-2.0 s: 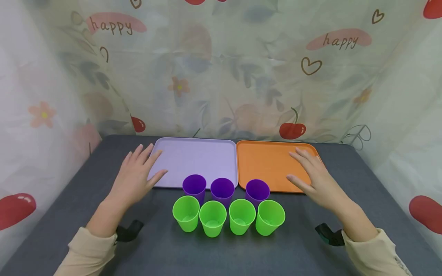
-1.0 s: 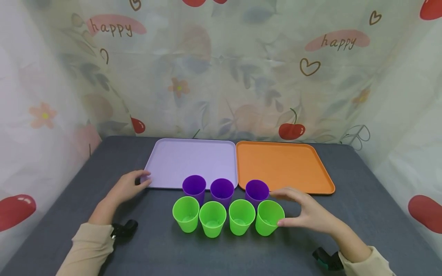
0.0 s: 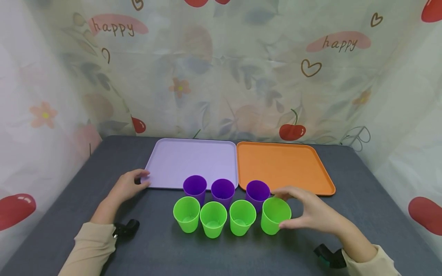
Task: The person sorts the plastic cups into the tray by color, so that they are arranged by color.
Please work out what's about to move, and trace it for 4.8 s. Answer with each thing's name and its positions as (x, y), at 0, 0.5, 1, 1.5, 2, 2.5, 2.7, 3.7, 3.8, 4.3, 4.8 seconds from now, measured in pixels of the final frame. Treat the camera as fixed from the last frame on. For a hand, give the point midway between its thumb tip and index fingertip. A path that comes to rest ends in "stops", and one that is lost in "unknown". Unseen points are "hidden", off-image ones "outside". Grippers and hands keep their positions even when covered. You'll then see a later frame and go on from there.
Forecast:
green plastic cup: (275, 215) (281, 202) (269, 178) (241, 159) (213, 150) (190, 149) (184, 151) (164, 167) stops
right hand: (273, 206) (281, 195) (270, 171) (239, 153) (211, 145) (188, 143) (182, 145) (161, 159) (161, 160) (161, 157) (180, 151)

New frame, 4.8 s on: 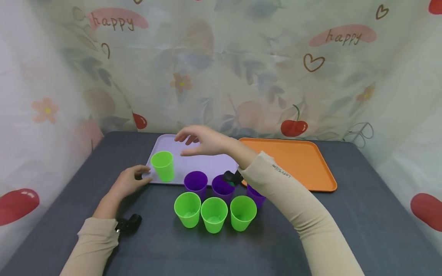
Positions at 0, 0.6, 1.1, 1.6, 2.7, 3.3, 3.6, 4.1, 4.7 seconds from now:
green plastic cup: (242, 213) (242, 213) (242, 213) (242, 213) (245, 209) (246, 184) (242, 174) (230, 157) (210, 153)
right hand: (181, 147) (221, 171) (238, 192) (238, 206) (241, 202) (244, 176) (240, 167) (227, 149) (206, 146)

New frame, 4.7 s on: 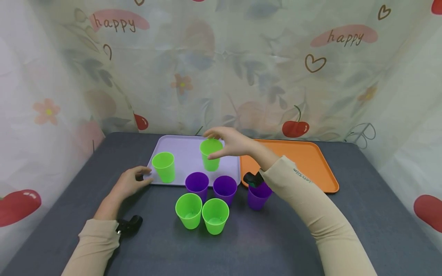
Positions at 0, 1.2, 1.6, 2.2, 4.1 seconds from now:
green plastic cup: (211, 154) (187, 164) stops
right hand: (207, 147) (183, 157) (182, 159) (187, 150) (212, 212)

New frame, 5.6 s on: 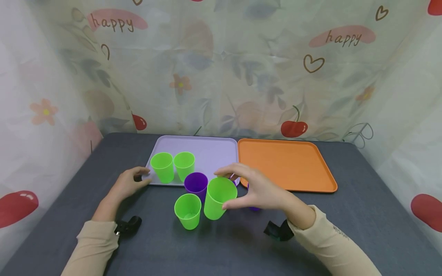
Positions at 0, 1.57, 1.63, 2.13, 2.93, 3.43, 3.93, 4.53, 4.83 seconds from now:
green plastic cup: (219, 197) (214, 151) (215, 151) (211, 155) (209, 164) stops
right hand: (219, 189) (211, 142) (211, 142) (207, 147) (204, 157) (203, 158) (202, 151) (195, 183) (191, 197)

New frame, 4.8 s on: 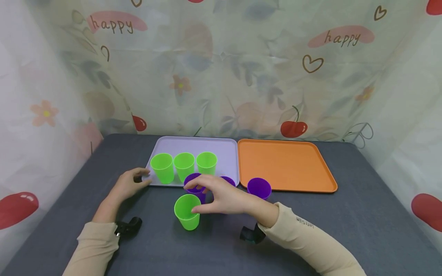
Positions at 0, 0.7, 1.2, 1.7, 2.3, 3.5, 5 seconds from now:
green plastic cup: (188, 212) (188, 212) (188, 212) (189, 213) (191, 208) (218, 170) (234, 160)
right hand: (191, 198) (187, 206) (186, 206) (187, 207) (190, 201) (216, 161) (231, 149)

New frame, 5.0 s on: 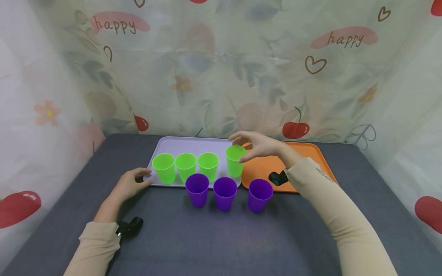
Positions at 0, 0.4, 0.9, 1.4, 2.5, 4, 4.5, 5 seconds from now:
left hand: (155, 175) (155, 175) (155, 175) (155, 175) (155, 175) (156, 168) (190, 180) (201, 184)
right hand: (233, 150) (231, 154) (229, 158) (229, 158) (307, 156) (324, 181) stops

